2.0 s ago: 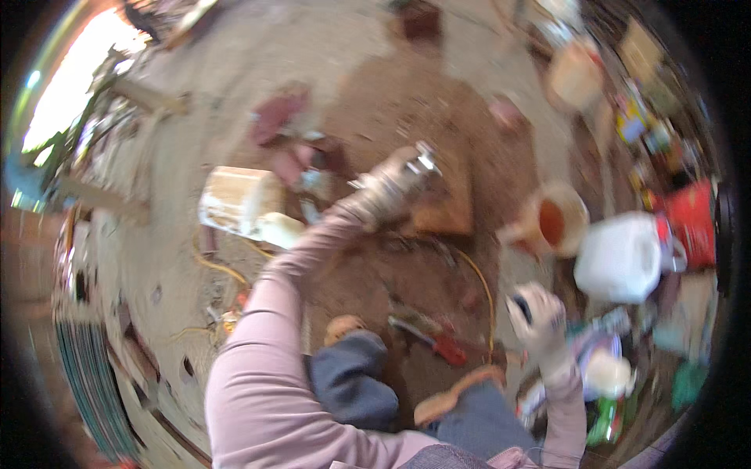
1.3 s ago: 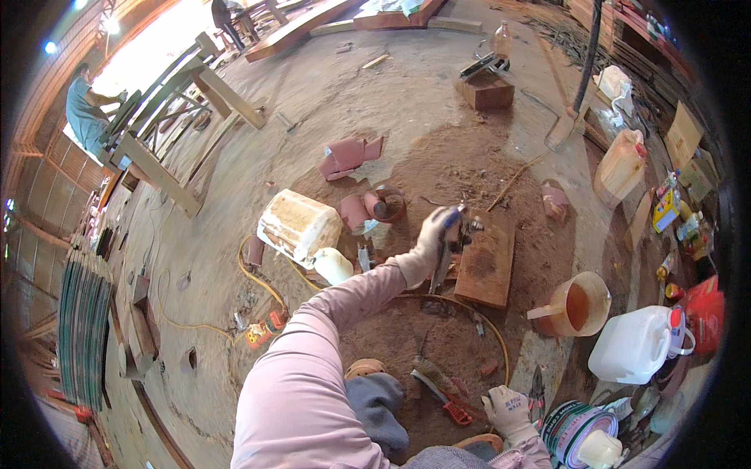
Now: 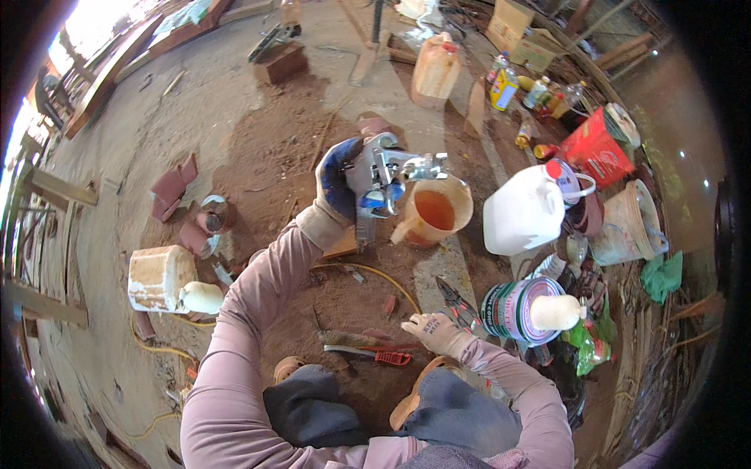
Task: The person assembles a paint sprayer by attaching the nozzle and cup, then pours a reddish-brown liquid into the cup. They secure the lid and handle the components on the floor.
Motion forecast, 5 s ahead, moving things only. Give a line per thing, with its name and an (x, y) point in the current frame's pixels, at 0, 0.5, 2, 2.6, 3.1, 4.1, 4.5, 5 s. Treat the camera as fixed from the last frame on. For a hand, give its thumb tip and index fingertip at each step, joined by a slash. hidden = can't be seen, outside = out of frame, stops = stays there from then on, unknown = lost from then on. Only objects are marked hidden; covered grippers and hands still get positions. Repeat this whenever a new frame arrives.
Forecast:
silver metal spray gun: (379, 174) (400, 205) (409, 215) (407, 213) (406, 216) (303, 233) (321, 239) (350, 244)
left hand: (345, 139)/(381, 136) (390, 168)/(419, 171) (396, 195)/(416, 185) (384, 186)/(420, 196) (385, 191)/(416, 199) (288, 209)/(303, 207) (307, 218)/(330, 221) (344, 218)/(372, 221)
right hand: (418, 334)/(406, 326) (449, 241)/(469, 196) (460, 225)/(459, 199) (457, 223)/(453, 203) (454, 226)/(450, 207) (416, 338)/(416, 326) (417, 334)/(419, 329) (432, 293)/(428, 293)

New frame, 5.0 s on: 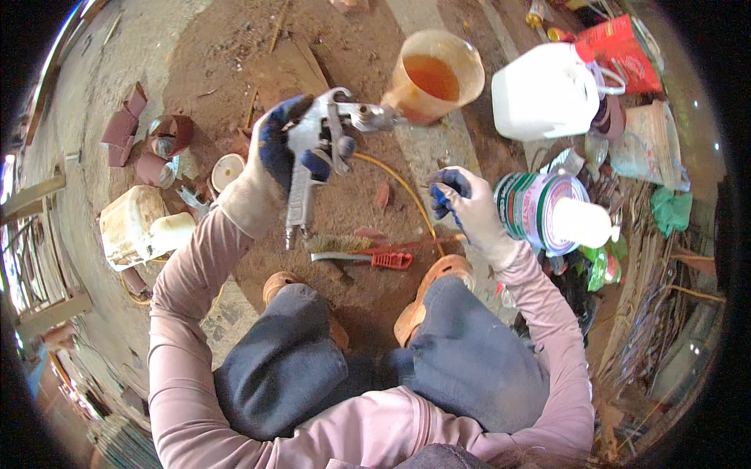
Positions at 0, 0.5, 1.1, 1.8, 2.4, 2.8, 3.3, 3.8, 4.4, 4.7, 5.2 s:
silver metal spray gun: (317, 129) (364, 111) (383, 86) (392, 88) (380, 73) (378, 73) (389, 69) (416, 64) (417, 52) (411, 49) (341, 56)
small thin cleaning stick: (437, 183) (463, 136) (454, 105) (441, 116) (483, 94) (471, 95) (469, 92) (445, 104) (460, 91) (439, 92) hidden
left hand: (304, 96)/(344, 94) (334, 70)/(387, 76) (343, 59)/(388, 49) (377, 57)/(398, 63) (341, 36)/(395, 47) (338, 43)/(392, 43) (335, 49)/(392, 38) (396, 54)/(411, 43) (386, 39)/(407, 32) (405, 73)/(416, 42) (332, 69)/(334, 47)
right hand: (435, 184)/(430, 183) (484, 140)/(468, 122) (471, 127)/(476, 113) (467, 139)/(455, 115) (491, 122)/(504, 101) (477, 129)/(492, 105) (468, 115)/(486, 104) (467, 120)/(476, 114) (470, 107)/(479, 92) (448, 111)/(452, 97) (470, 136)/(467, 139)

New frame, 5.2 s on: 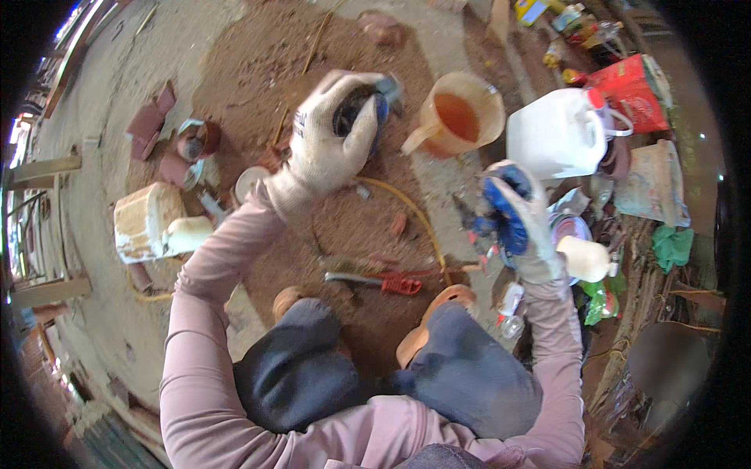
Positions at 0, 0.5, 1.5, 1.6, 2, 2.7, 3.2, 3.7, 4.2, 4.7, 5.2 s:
silver metal spray gun: (385, 94) (281, 140) (464, 150) (469, 158) (484, 180) (460, 180) (430, 210) (413, 221) (407, 232) (406, 240) (405, 242)
cream plastic sprayer cup: (583, 259) (583, 259) (484, 208) (469, 212) (469, 232) (463, 222) (438, 234) (434, 241) (432, 236) stops
left hand: (376, 104)/(379, 83) (288, 144)/(291, 125) (430, 146)/(440, 126) (438, 164)/(445, 142) (451, 207)/(467, 165) (439, 206)/(444, 178) (419, 224)/(422, 204) (404, 233)/(403, 215) (393, 250)/(400, 229) (390, 270)/(397, 243) (389, 269)/(395, 242)
right hand: (488, 177)/(485, 179) (411, 272)/(412, 267) (496, 212)/(499, 191) (494, 209)/(491, 188) (495, 214)/(480, 195) (481, 213)/(487, 193) (446, 229)/(451, 216) (419, 261)/(442, 229) (427, 258)/(436, 240) (427, 256)/(432, 243) (420, 254)/(430, 239)

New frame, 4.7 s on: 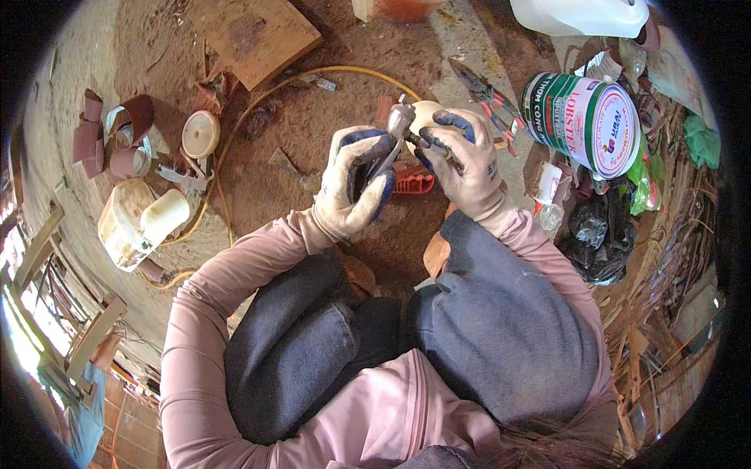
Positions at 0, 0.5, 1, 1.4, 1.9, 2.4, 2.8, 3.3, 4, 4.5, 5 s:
silver metal spray gun: (394, 135) (393, 138) (395, 138) (398, 138) (404, 144) (403, 141) (403, 143) (404, 142) (397, 141) (396, 107) (403, 93)
cream plastic sprayer cup: (426, 122) (425, 124) (425, 124) (428, 123) (428, 130) (429, 126) (431, 124) (433, 126) (428, 125) (423, 142) (413, 186)
left hand: (382, 180)/(382, 141) (381, 178)/(379, 142) (382, 178)/(380, 144) (388, 177)/(382, 143) (394, 190)/(389, 152) (396, 186)/(390, 148) (403, 190)/(397, 150) (407, 189)/(400, 154) (400, 176)/(389, 146) (399, 136)/(386, 103) (399, 130)/(390, 96)
right hand: (430, 148)/(432, 129) (419, 148)/(428, 126) (422, 154)/(428, 129) (431, 155)/(430, 130) (431, 147)/(440, 124) (431, 153)/(437, 129) (433, 149)/(431, 132) (433, 152)/(434, 139) (434, 153)/(427, 134) (431, 120)/(434, 97) (444, 133)/(435, 93)

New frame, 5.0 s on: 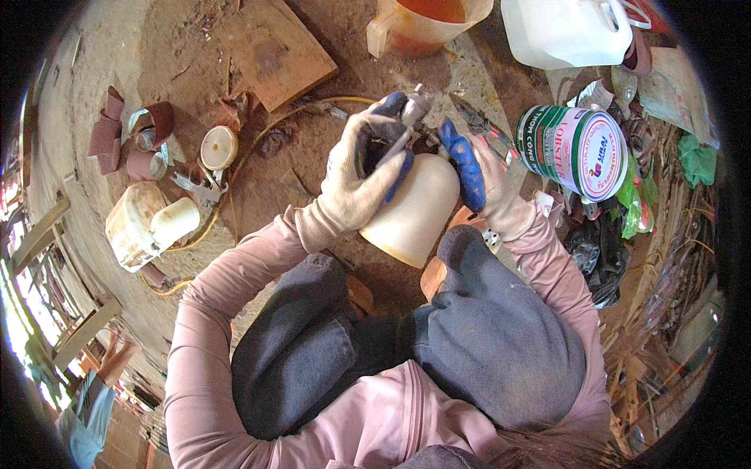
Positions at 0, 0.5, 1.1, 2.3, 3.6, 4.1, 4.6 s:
silver metal spray gun: (407, 124) (383, 143) (353, 158) (341, 181) (265, 169) (369, 183) (265, 167)
cream plastic sprayer cup: (413, 209) (439, 173) (387, 86) (353, 83) (316, 64) (358, 87) (321, 67)
left hand: (402, 157)/(396, 126) (411, 196)/(407, 92) (324, 58)/(377, 78) (295, 93)/(254, 51) (238, 74)/(247, 39) (315, 111)/(254, 50) (253, 75)/(267, 42)
right hand: (442, 162)/(436, 125) (449, 154)/(414, 131) (446, 133)/(434, 108) (411, 123)/(433, 109) (414, 162)/(412, 128) (420, 101)/(426, 96) (413, 163)/(420, 143)

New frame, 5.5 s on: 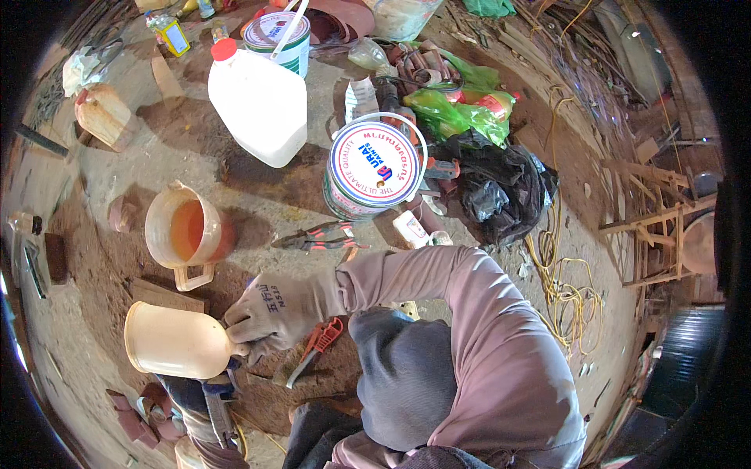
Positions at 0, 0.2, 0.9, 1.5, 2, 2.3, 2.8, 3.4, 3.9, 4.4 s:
silver metal spray gun: (215, 395) (219, 376) (237, 374) (220, 401) (239, 373) (255, 358) (229, 388) (219, 390) (259, 355) (219, 390)
cream plastic sprayer cup: (177, 341) (166, 323) (183, 334) (184, 345) (189, 331) (204, 321) (186, 336) (173, 332) (203, 326) (179, 330)
left hand: (161, 365)/(162, 336) (163, 352)/(150, 330) (174, 366)/(147, 346) (159, 355)/(161, 323) (161, 363)/(160, 327) (186, 351)/(159, 332) (165, 351)/(161, 326) (163, 353)/(152, 326) (176, 368)/(162, 337) (167, 344)/(158, 321)
right hand: (253, 362)/(247, 344) (229, 326)/(231, 304) (228, 313)/(216, 290) (264, 368)/(248, 357) (245, 312)/(251, 293) (235, 293)/(239, 280) (252, 332)/(246, 307) (251, 336)/(227, 320) (227, 291)/(236, 277) (261, 350)/(241, 333)

